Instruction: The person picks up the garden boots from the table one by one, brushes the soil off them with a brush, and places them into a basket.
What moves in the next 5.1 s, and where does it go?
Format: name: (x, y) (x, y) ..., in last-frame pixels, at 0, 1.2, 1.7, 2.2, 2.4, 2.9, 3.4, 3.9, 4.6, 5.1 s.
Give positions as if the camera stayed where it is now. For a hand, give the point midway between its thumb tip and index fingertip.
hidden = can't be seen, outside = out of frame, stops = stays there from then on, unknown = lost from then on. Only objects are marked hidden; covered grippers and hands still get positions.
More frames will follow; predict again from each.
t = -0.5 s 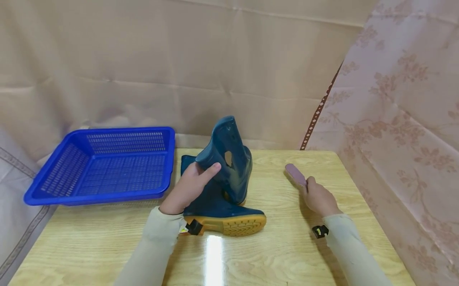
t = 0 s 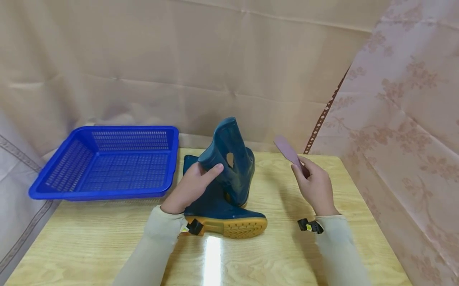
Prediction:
purple cleaning brush: (296, 160) (261, 164) (255, 169) (258, 170) (254, 169) (255, 171) (257, 168) (256, 172) (249, 170) (253, 172)
left hand: (223, 161) (227, 167) (229, 172) (226, 171) (228, 171) (226, 168) (227, 170) (226, 168) (224, 166) (223, 165)
right hand: (294, 162) (266, 166) (259, 172) (261, 172) (259, 172) (260, 175) (261, 172) (261, 174) (256, 174) (259, 175)

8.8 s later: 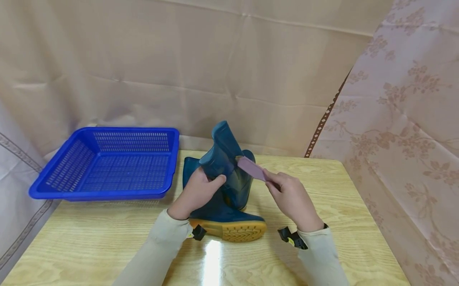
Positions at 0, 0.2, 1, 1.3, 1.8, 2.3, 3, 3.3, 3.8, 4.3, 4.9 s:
teal rubber boot with yellow sole: (229, 165) (229, 165) (230, 165) (230, 165) (230, 166) (231, 166) (230, 167) (231, 166) (228, 167) (232, 167) (239, 168)
purple cleaning brush: (260, 175) (258, 174) (263, 177) (258, 172) (257, 178) (254, 172) (260, 177) (251, 173) (259, 182) (270, 174) (271, 177)
left hand: (225, 170) (225, 170) (226, 171) (226, 170) (225, 170) (226, 171) (224, 171) (224, 170) (221, 171) (226, 169) (239, 173)
right hand: (264, 177) (262, 175) (265, 179) (263, 173) (259, 179) (258, 173) (260, 176) (255, 173) (261, 182) (270, 181) (272, 184)

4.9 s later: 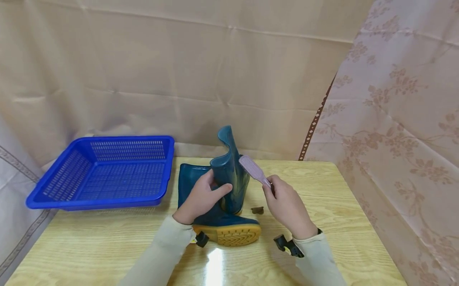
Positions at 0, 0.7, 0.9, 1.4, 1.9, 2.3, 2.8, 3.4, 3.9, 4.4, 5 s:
teal rubber boot with yellow sole: (231, 171) (234, 170) (233, 171) (241, 171) (244, 172) (243, 172) (239, 170) (225, 157) (237, 162) (221, 151) (233, 154)
purple cleaning brush: (263, 179) (264, 178) (265, 178) (270, 179) (273, 177) (271, 177) (271, 176) (272, 174) (276, 170) (280, 168) (284, 166)
left hand: (231, 176) (229, 178) (229, 178) (234, 180) (238, 181) (235, 183) (231, 178) (211, 149) (231, 155) (204, 140) (237, 151)
right hand: (264, 186) (266, 184) (267, 185) (271, 183) (274, 183) (273, 183) (274, 184) (275, 183) (275, 184) (278, 183) (281, 180)

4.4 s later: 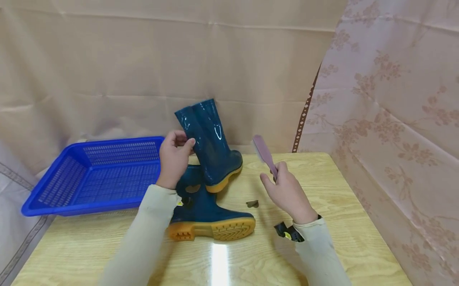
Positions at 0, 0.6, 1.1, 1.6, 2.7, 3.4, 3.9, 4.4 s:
teal rubber boot with yellow sole: (211, 148) (221, 151) (232, 162) (218, 171) (223, 152) (224, 167) stops
purple cleaning brush: (270, 161) (273, 159) (273, 159) (266, 162) (291, 146) (259, 158) (255, 159) (252, 162)
left hand: (193, 138) (225, 147) (243, 168) (205, 146) (206, 139) (212, 153) (205, 159) (206, 157)
right hand: (268, 176) (271, 173) (270, 172) (266, 174) (289, 155) (264, 165) (257, 168) (255, 168)

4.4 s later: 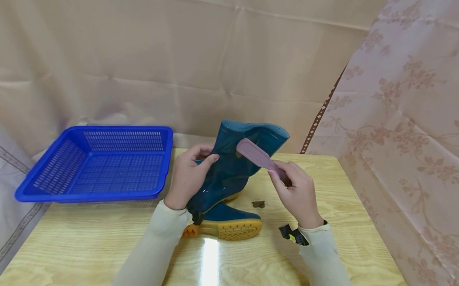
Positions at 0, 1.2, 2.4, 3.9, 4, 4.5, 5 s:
purple cleaning brush: (267, 163) (263, 168) (265, 169) (252, 163) (254, 163) (262, 163) (265, 164)
right hand: (270, 169) (267, 171) (269, 171) (256, 166) (257, 166) (266, 166) (269, 167)

